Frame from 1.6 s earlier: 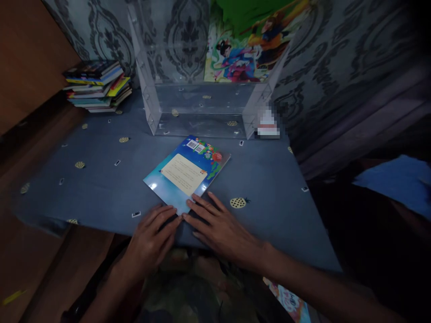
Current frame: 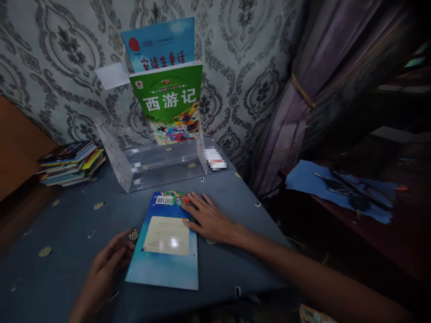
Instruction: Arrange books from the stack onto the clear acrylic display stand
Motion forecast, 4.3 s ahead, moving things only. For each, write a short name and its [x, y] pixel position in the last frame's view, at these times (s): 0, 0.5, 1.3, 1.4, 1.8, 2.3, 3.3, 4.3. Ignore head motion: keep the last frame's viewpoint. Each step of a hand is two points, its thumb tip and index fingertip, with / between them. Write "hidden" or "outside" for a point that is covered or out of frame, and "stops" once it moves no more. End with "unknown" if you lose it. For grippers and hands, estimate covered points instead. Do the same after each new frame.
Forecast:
blue children's book with a cartoon carp cover: [167, 235] [178, 236] [168, 195] [173, 205] [183, 218] [185, 211] [187, 212] [183, 208]
left hand: [133, 242]/[135, 231] [149, 238]/[152, 219] [144, 185]/[145, 179] [149, 192]/[148, 185] [165, 204]/[163, 196] [165, 201]/[164, 197] [169, 194]/[168, 187] [196, 236]/[215, 236]
right hand: [185, 223]/[181, 207] [188, 222]/[182, 204] [195, 220]/[196, 219] [198, 227]/[201, 225] [203, 233]/[202, 215] [203, 222]/[203, 206] [190, 188]/[187, 182] [191, 186]/[187, 183]

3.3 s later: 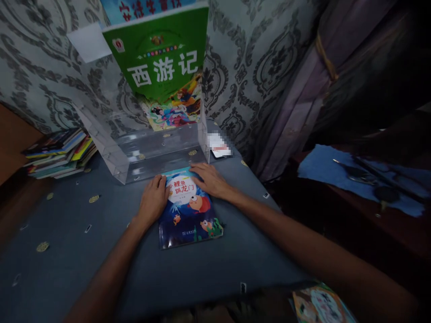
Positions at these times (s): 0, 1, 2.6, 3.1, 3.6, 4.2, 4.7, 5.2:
left hand: [168, 185]/[167, 177] [198, 230]/[219, 230] unknown
right hand: [191, 178]/[186, 171] [191, 176]/[187, 172] [203, 239]/[195, 220] [203, 239]/[193, 220] [198, 223]/[190, 210] [192, 177]/[187, 171] [194, 177]/[188, 171] [198, 174]/[191, 171]

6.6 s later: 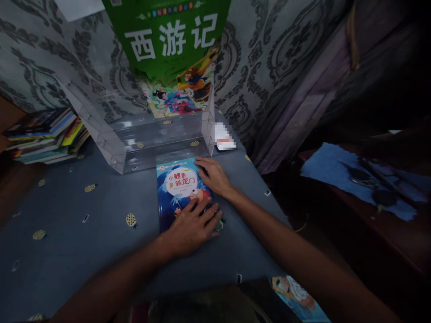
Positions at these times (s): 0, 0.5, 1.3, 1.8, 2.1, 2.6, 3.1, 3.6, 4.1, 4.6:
left hand: [219, 233]/[221, 213] [218, 231]/[221, 216] [178, 249]/[188, 237] [177, 243]/[188, 237] [175, 242]/[188, 237] [174, 206]/[182, 199] [167, 179]/[166, 169] [167, 179]/[167, 171] [160, 174]/[157, 169] [160, 175]/[165, 174]
right hand: [198, 169]/[191, 163] [199, 174]/[191, 168] [205, 225]/[197, 209] [208, 248]/[191, 229] [220, 246]/[202, 228] [197, 198]/[190, 189] [192, 173]/[190, 162] [194, 184]/[191, 170] [194, 186]/[193, 172] [194, 183]/[193, 167]

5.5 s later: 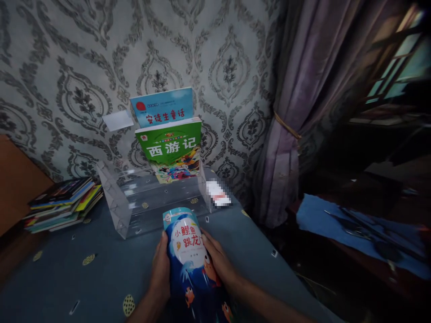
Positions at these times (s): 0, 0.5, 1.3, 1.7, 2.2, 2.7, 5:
blue children's book with a cartoon carp cover: [193, 265] [192, 269] [184, 252] [180, 241] [178, 240] [177, 214] hidden
right hand: [203, 233]/[191, 227] [202, 234]/[198, 226] [204, 244]/[197, 241] [202, 238]/[193, 235] [199, 236]/[194, 224] [197, 205]/[197, 201] unknown

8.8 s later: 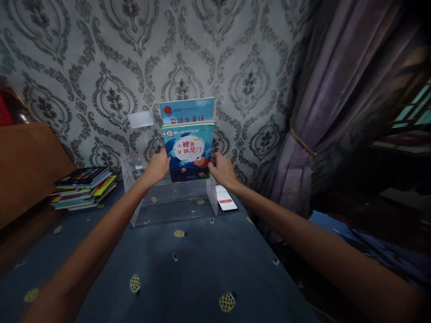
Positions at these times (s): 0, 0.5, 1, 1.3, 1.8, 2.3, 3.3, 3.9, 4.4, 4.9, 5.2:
left hand: [168, 158]/[168, 154] [169, 159]/[168, 153] [170, 160]/[168, 152] [169, 161]/[168, 153] [168, 164]/[165, 150] [168, 164]/[169, 152] [166, 155]/[164, 136] [165, 155]/[164, 138] [154, 173]/[159, 164] [160, 222]/[167, 217] [150, 221]/[155, 218]

